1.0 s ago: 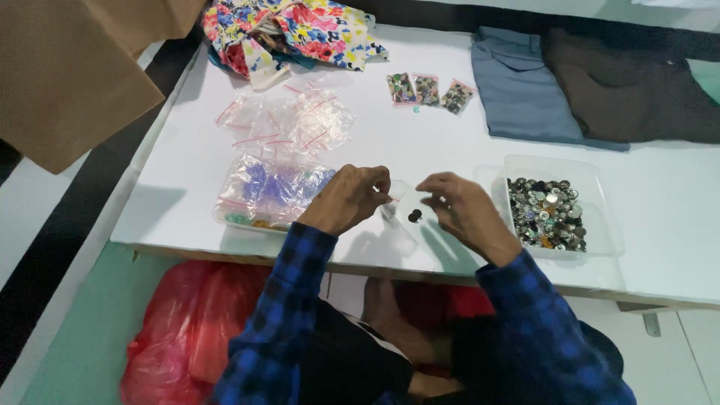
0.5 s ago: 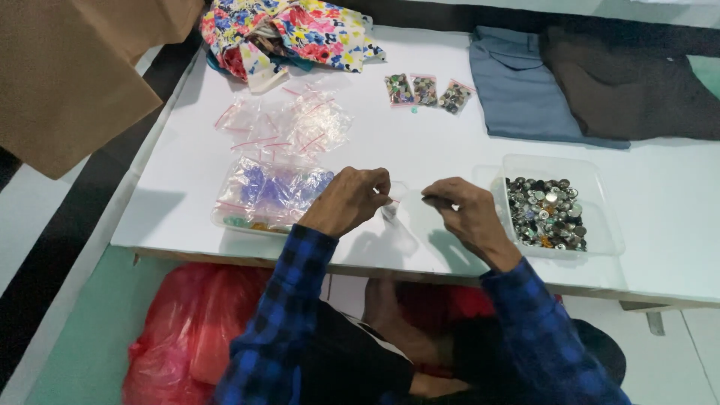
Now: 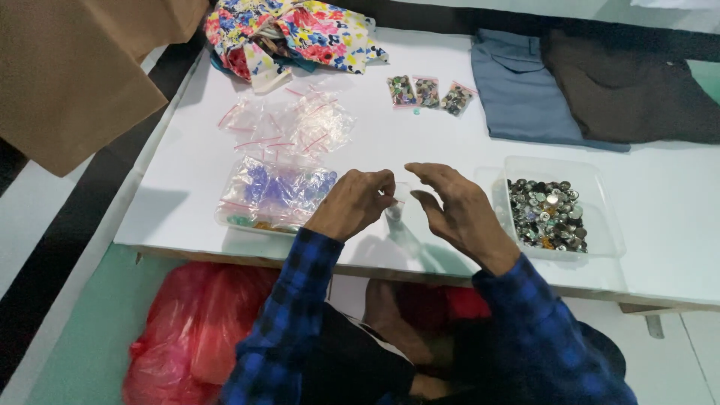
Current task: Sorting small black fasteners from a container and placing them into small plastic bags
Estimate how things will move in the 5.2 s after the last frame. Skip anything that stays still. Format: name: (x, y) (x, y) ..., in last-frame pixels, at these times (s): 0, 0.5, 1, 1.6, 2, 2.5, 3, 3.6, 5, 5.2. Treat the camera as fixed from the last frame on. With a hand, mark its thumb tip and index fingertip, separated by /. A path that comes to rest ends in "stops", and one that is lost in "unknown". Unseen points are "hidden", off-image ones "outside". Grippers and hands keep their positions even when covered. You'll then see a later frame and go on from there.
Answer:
small clear zip bag: (396, 204) (405, 209) (398, 202) (397, 184) (402, 184) (398, 192) (396, 189) (400, 193) (285, 193) (287, 195)
left hand: (390, 202)/(387, 197) (408, 211)/(405, 167) (409, 183)/(391, 180) (382, 165)/(370, 171) (382, 172)/(382, 174) (395, 178)/(386, 182) (401, 186)/(387, 183) (389, 180)/(389, 185) (271, 203)/(235, 195) (266, 200)/(225, 191)
right hand: (413, 194)/(407, 166) (420, 209)/(412, 171) (409, 211)/(405, 187) (416, 177)/(416, 165) (418, 182)/(421, 163) (412, 191)/(422, 167) (414, 188)/(420, 171) (419, 184)/(417, 180) (288, 164)/(282, 162) (291, 166)/(290, 151)

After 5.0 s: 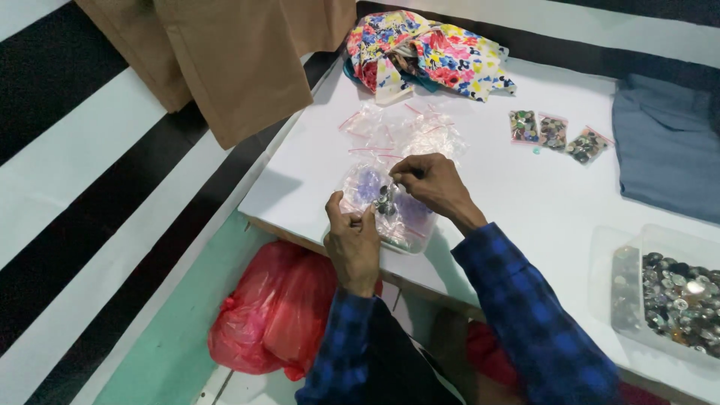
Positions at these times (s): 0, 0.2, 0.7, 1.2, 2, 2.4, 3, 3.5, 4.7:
left hand: (372, 208)/(343, 194) (369, 205)/(336, 189) (368, 193)/(357, 176) (376, 206)/(360, 186) (388, 215)/(372, 193) (408, 219)/(396, 196) (664, 293)/(692, 283) (642, 299)/(671, 290) (680, 297)/(694, 296)
right hand: (395, 176)/(390, 173) (397, 178)/(398, 164) (389, 200)/(379, 178) (388, 198)/(378, 175) (391, 199)/(382, 174) (434, 197)/(430, 186) (710, 269)/(694, 262) outside (711, 314)/(700, 303)

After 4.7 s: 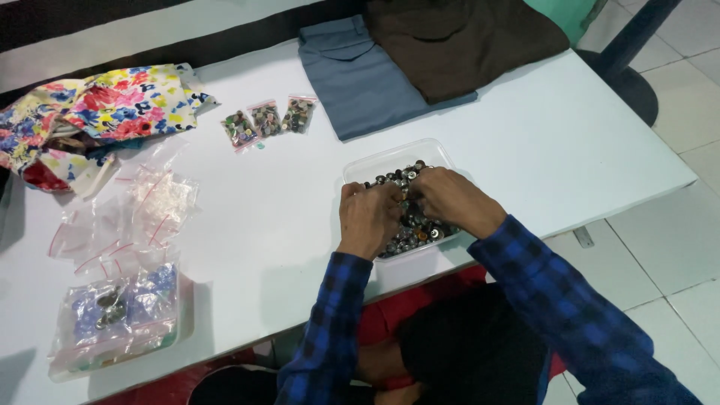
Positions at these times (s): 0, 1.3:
right hand: (426, 202)/(419, 197) (410, 198)/(404, 191)

